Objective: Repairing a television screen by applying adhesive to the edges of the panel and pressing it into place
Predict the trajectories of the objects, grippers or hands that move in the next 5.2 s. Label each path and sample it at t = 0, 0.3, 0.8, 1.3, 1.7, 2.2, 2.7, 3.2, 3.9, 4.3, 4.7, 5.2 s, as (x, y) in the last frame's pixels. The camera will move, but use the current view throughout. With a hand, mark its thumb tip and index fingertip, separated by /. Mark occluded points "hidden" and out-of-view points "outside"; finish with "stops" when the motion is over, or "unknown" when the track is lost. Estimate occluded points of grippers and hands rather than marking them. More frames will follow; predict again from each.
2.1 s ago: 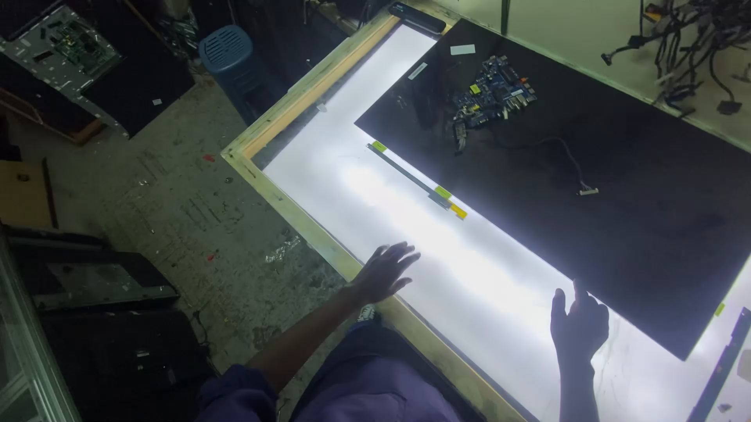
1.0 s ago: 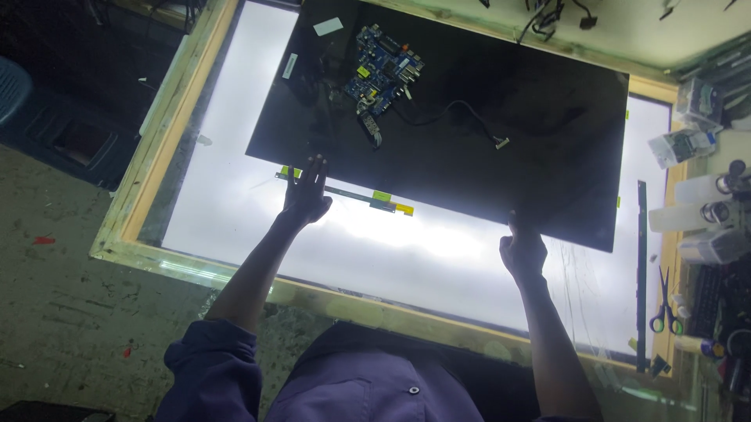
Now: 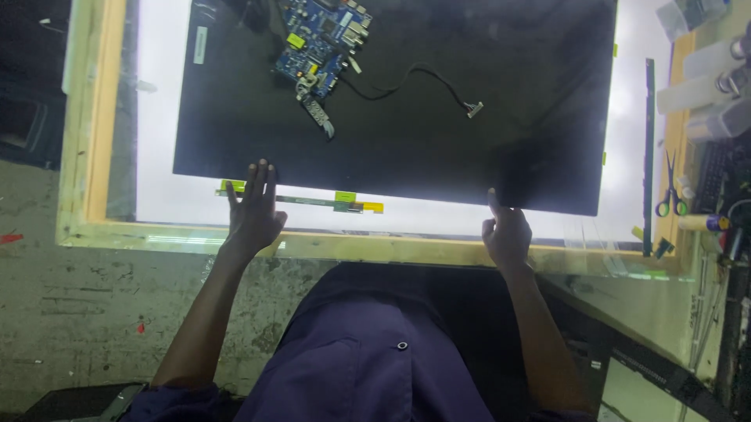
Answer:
black television screen panel: (397, 84) (388, 104) (392, 133) (389, 146) (375, 153) stops
white plastic pump dispenser bottle: (692, 95) (692, 95) (692, 95) (692, 95) (692, 95) (692, 95) (692, 95) (692, 95) (685, 88) (642, 206) (635, 249) (636, 249)
small white cotton wad: hidden hidden hidden hidden (492, 325) (468, 359) (461, 363) (530, 335) (604, 325) (648, 319) outside hidden
left hand: (281, 217)/(274, 169) (280, 244)/(270, 194) (272, 282)/(267, 233) (270, 308)/(263, 256) (305, 307)/(310, 263) (469, 371)/(469, 349) (473, 375)/(469, 365) (586, 243)/(593, 248) (735, 109)/(741, 83) (710, 221)/(711, 204) (698, 263)/(692, 239) (690, 260)/(680, 235)
right hand: (496, 220)/(489, 194) (491, 246)/(487, 216) (489, 283)/(485, 253) (486, 304)/(484, 274) (483, 331)/(491, 299) (477, 359)/(481, 322) (463, 371)/(464, 352) (532, 337)/(529, 329) (554, 344)/(550, 336) (649, 323)/(648, 320) outside (733, 245)/(736, 244)

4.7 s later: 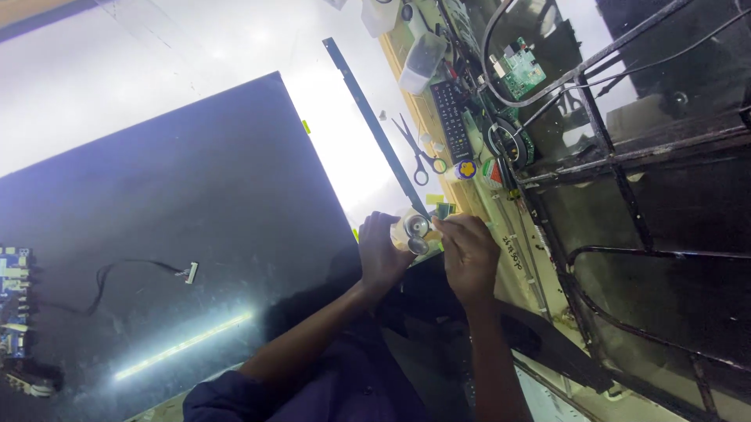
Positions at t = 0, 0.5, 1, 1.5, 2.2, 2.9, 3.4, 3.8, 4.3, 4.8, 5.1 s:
small white cotton wad: (433, 218) hidden hidden hidden hidden hidden hidden outside (243, 410) (215, 381) (214, 379)
left hand: (421, 243)/(400, 224) (421, 240)/(394, 222) (418, 239)/(393, 224) (419, 241)/(391, 226) (418, 245)/(391, 228) (313, 361)/(307, 343) outside (165, 411)/(161, 412) (246, 345)/(262, 335) (252, 338)/(260, 337) (255, 339)/(263, 337)
right hand: (441, 227)/(431, 218) (411, 225)/(411, 224) (412, 227)/(415, 228) (409, 228)/(415, 230) (408, 229)/(415, 231) (529, 321)/(526, 328) outside outside (243, 412)/(246, 412) (211, 382)/(217, 383) (214, 382)/(217, 387)

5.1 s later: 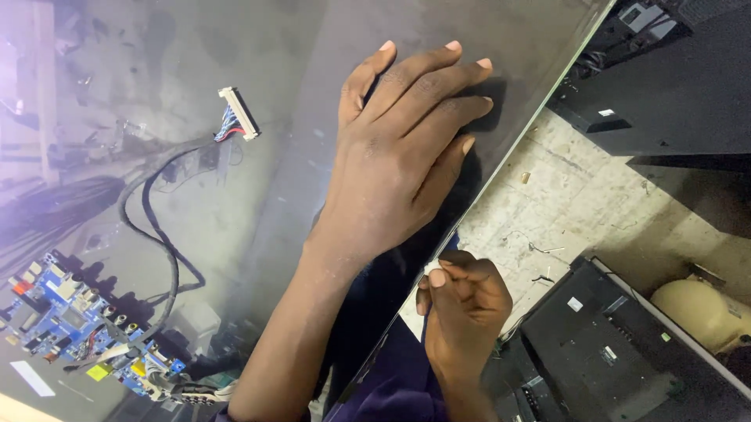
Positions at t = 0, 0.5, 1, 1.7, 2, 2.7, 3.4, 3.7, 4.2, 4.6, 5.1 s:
small white cotton wad: (432, 267) (430, 269) (450, 238) (425, 272) (426, 273) (437, 268) hidden hidden hidden hidden hidden
right hand: (436, 271)/(447, 276) (438, 270)/(433, 285) (452, 238)/(460, 244) (421, 274)/(431, 285) (422, 274)/(431, 286) (431, 270)/(438, 259) (444, 266)/(452, 253) (447, 259)/(449, 249) (453, 265)/(482, 254) (424, 284)/(433, 277) (448, 260)/(470, 279)

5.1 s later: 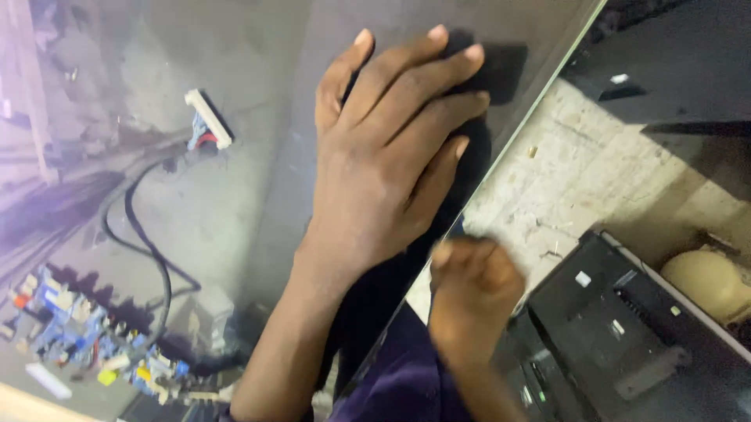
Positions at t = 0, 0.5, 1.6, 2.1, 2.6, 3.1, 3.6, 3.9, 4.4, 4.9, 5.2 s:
small white cotton wad: hidden (452, 228) hidden hidden hidden (448, 243) (435, 253) (436, 251) (429, 264) (442, 244) (442, 241)
right hand: (446, 258)/(469, 278) (453, 229)/(465, 244) (446, 235)/(458, 249) (451, 231)/(466, 244) (472, 272)/(469, 261) (447, 252)/(457, 252) (437, 263)/(448, 255) (436, 257)/(447, 253) (429, 261)/(429, 273) (444, 243)/(454, 238) (459, 252)/(447, 276)

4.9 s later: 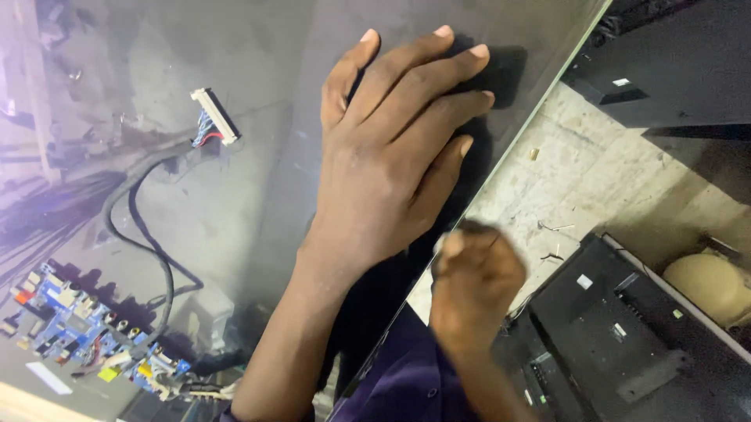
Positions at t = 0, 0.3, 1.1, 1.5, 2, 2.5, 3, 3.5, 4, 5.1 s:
small white cotton wad: (445, 240) (444, 237) (430, 259) (442, 245) (423, 269) (423, 271) (414, 289) (416, 283) (435, 255) (426, 266)
right hand: (447, 239)/(457, 234) (461, 248)/(449, 272) (447, 262)/(449, 288) (448, 248)/(449, 250) (429, 274)/(433, 273) (430, 264)/(441, 275) (427, 277)/(432, 289) (431, 262)/(446, 286) (451, 251)/(451, 272) (452, 247)/(453, 275)

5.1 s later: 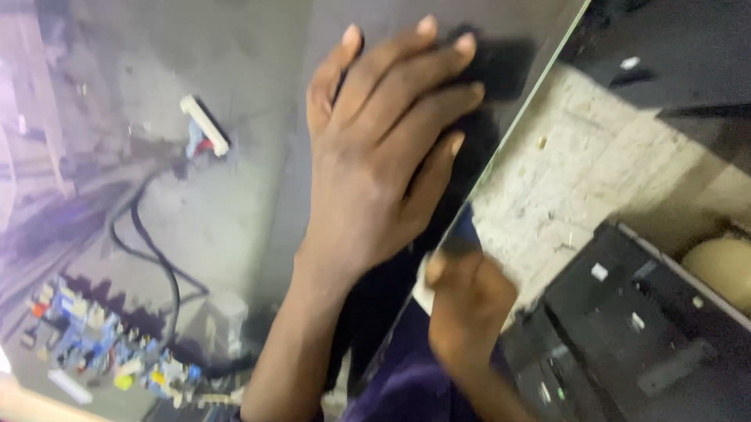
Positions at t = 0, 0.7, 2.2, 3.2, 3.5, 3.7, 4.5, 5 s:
small white cotton wad: (427, 265) outside hidden (534, 162) (501, 238) (453, 258) (443, 267) (443, 256)
left hand: (464, 117)/(482, 91) (434, 143)/(464, 106) (426, 158)/(441, 119) (450, 133)/(477, 103) (456, 125)/(481, 100) (461, 123)/(485, 103) (466, 124)/(487, 103) (470, 124)/(493, 101)
right hand: (453, 245)/(454, 274) outside unknown

